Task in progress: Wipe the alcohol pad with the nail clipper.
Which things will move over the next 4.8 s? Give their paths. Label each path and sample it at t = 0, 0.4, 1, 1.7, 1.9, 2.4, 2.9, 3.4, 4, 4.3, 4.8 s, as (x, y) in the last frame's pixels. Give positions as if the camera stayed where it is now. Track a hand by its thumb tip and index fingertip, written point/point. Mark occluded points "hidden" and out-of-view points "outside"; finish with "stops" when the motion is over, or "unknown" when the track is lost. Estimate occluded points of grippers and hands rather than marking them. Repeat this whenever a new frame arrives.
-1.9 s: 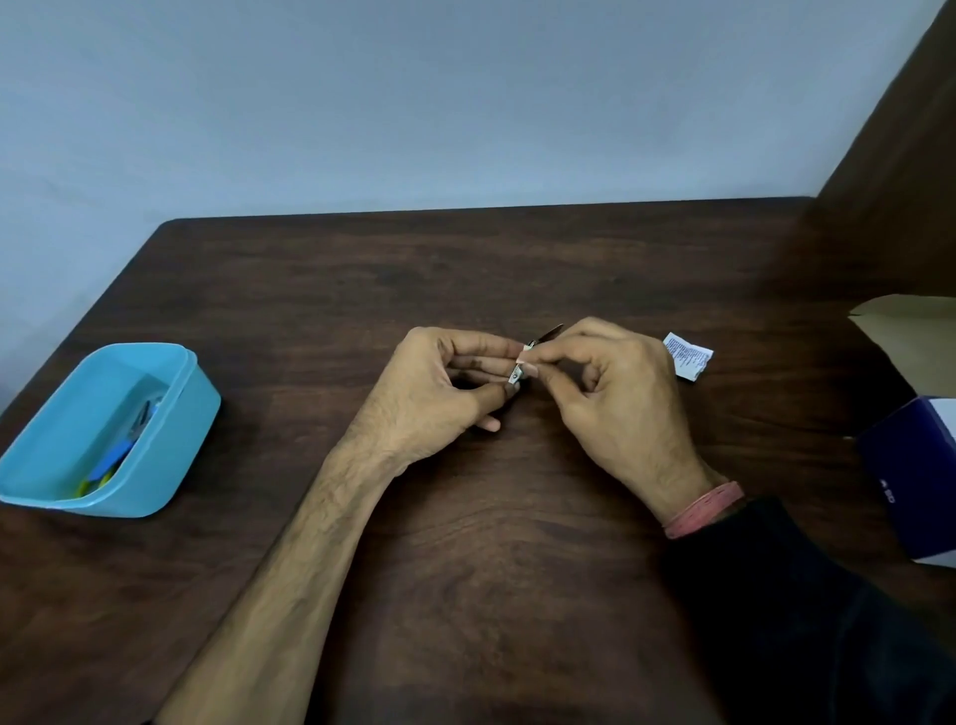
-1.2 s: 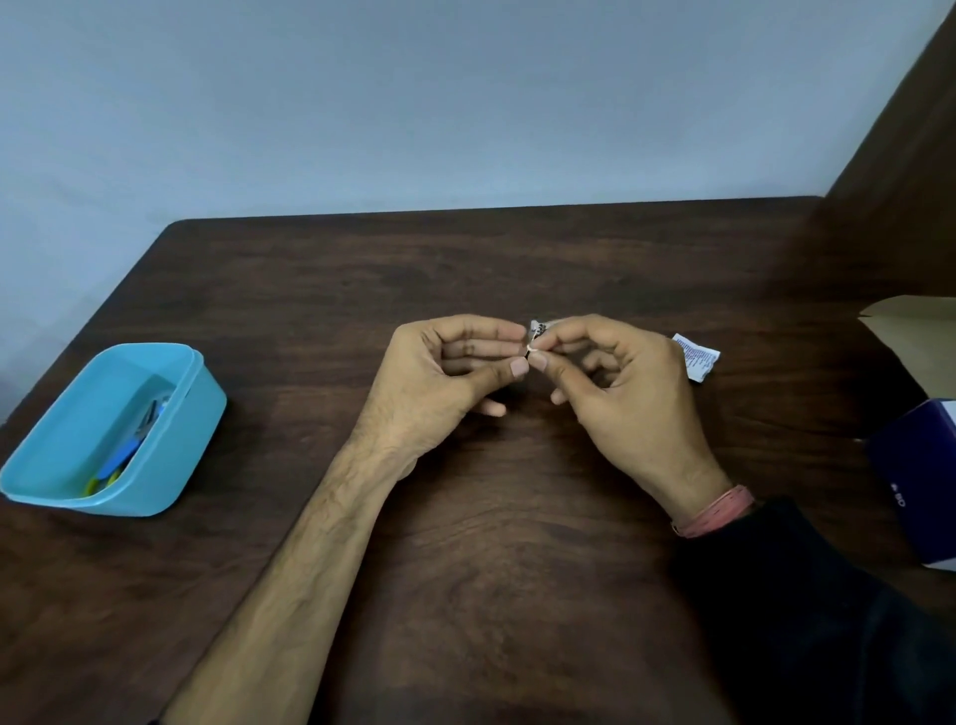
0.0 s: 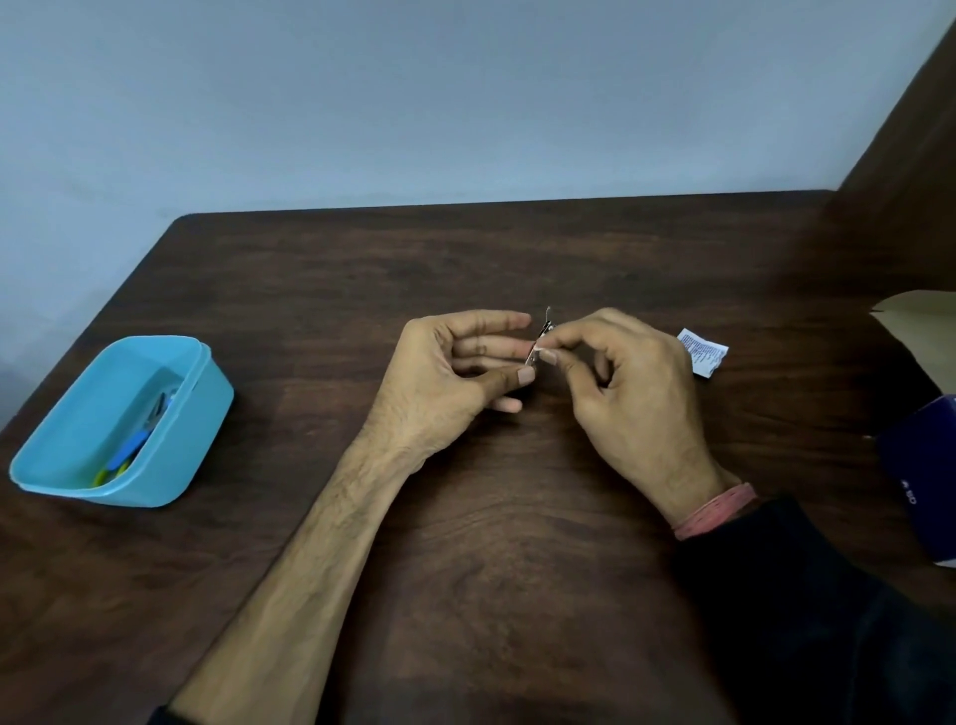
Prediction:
metal nail clipper: (539, 339) (545, 333) (533, 326) (550, 365) (550, 362) (545, 345) (532, 322) (530, 320) (536, 315) (488, 349) (50, 405)
small white alcohol pad: (539, 351) (531, 362) (536, 349) (560, 336) (554, 339) (562, 326) (545, 340) (542, 342) (552, 325) (509, 351) (194, 383)
left hand: (530, 376)/(526, 324) (531, 377)/(528, 331) (531, 363)/(528, 349) (533, 383)/(548, 361) (532, 383)/(549, 360) (538, 372)/(533, 348) (527, 352)/(536, 326) (523, 349)/(537, 341) (515, 331)/(531, 321) (468, 378)/(476, 353) (15, 429)/(31, 421)
right hand: (560, 354)/(551, 350) (557, 360)/(547, 355) (562, 349)/(549, 345) (567, 340)/(567, 340) (562, 343)/(560, 343) (571, 331)/(571, 332) (560, 348)/(558, 331) (555, 348)/(554, 336) (564, 330)/(554, 308) (522, 356)/(507, 331) (211, 380)/(197, 374)

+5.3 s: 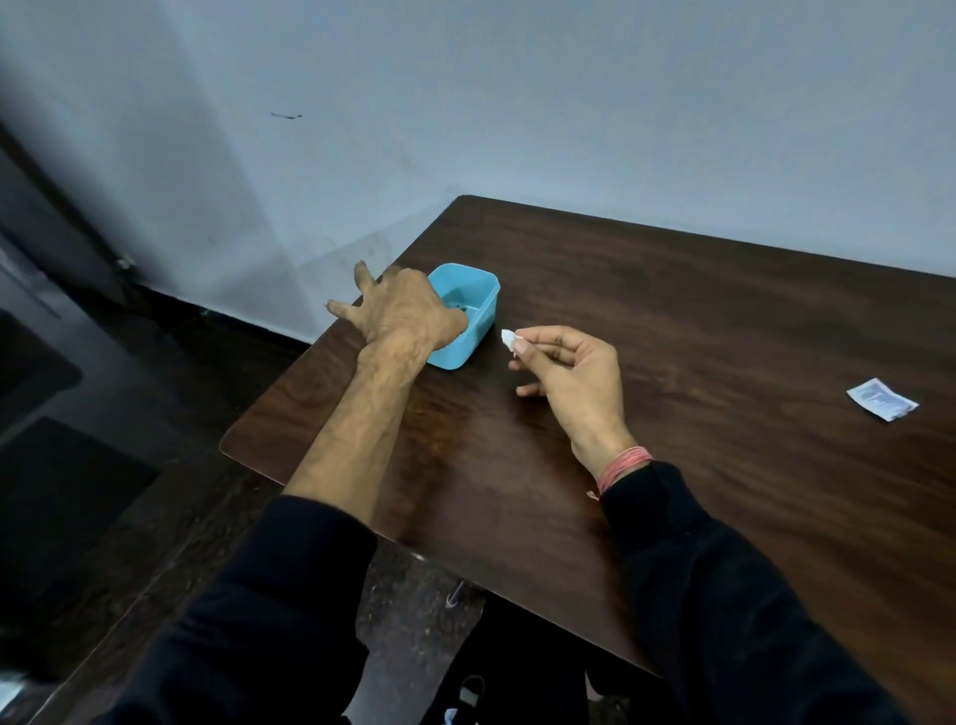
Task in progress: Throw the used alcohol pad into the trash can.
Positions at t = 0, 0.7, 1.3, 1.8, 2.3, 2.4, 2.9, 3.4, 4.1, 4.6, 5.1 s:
small white alcohol pad: (509, 339) (613, 348) (824, 398) (955, 385) (843, 386) (835, 388) (847, 389) (833, 400) (843, 399) hidden hidden
white printed pad wrapper: (881, 399) (881, 399) (881, 399) (892, 401) (859, 383) (850, 384) (856, 385) (835, 400) (842, 398) (845, 408) (850, 398)
left hand: (449, 320)/(422, 320) (618, 357)/(615, 328) (814, 404)/(814, 401) (896, 386)/(861, 384) (829, 386)/(840, 378) (820, 388)/(827, 379) (841, 403)/(836, 382) (821, 394)/(835, 389) (828, 392)/(831, 382) (825, 400)/(835, 399) (833, 405)/(836, 382)
right hand: (520, 345)/(518, 338) (624, 360)/(620, 352) (833, 414)/(838, 398) outside (858, 397)/(862, 397) (853, 396)/(861, 396) (862, 399)/(877, 399) (850, 400)/(862, 395) (862, 401)/(861, 392) (867, 407)/(856, 399) (858, 408)/(869, 385)

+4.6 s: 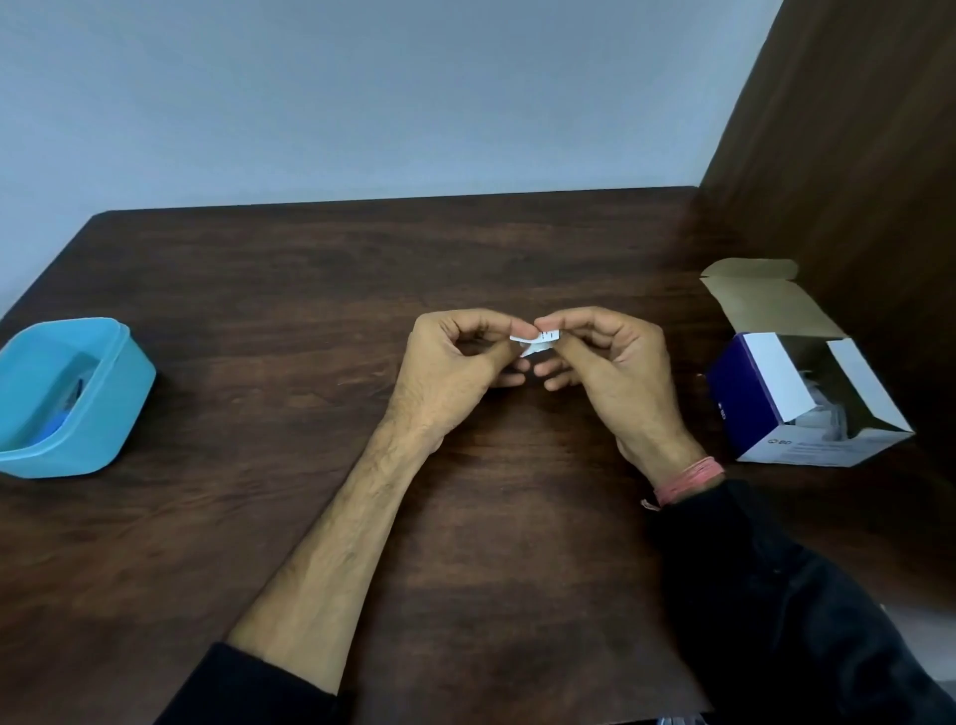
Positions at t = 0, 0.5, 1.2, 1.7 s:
white printed pad wrapper: (536, 342) (536, 333) (540, 330) (764, 491)
left hand: (521, 340)/(527, 336) (526, 343)/(523, 320) (523, 329)/(489, 295) (750, 499)/(708, 454)
right hand: (554, 334)/(542, 330) (547, 338)/(549, 313) (550, 338)/(548, 323) (792, 501)/(785, 478)

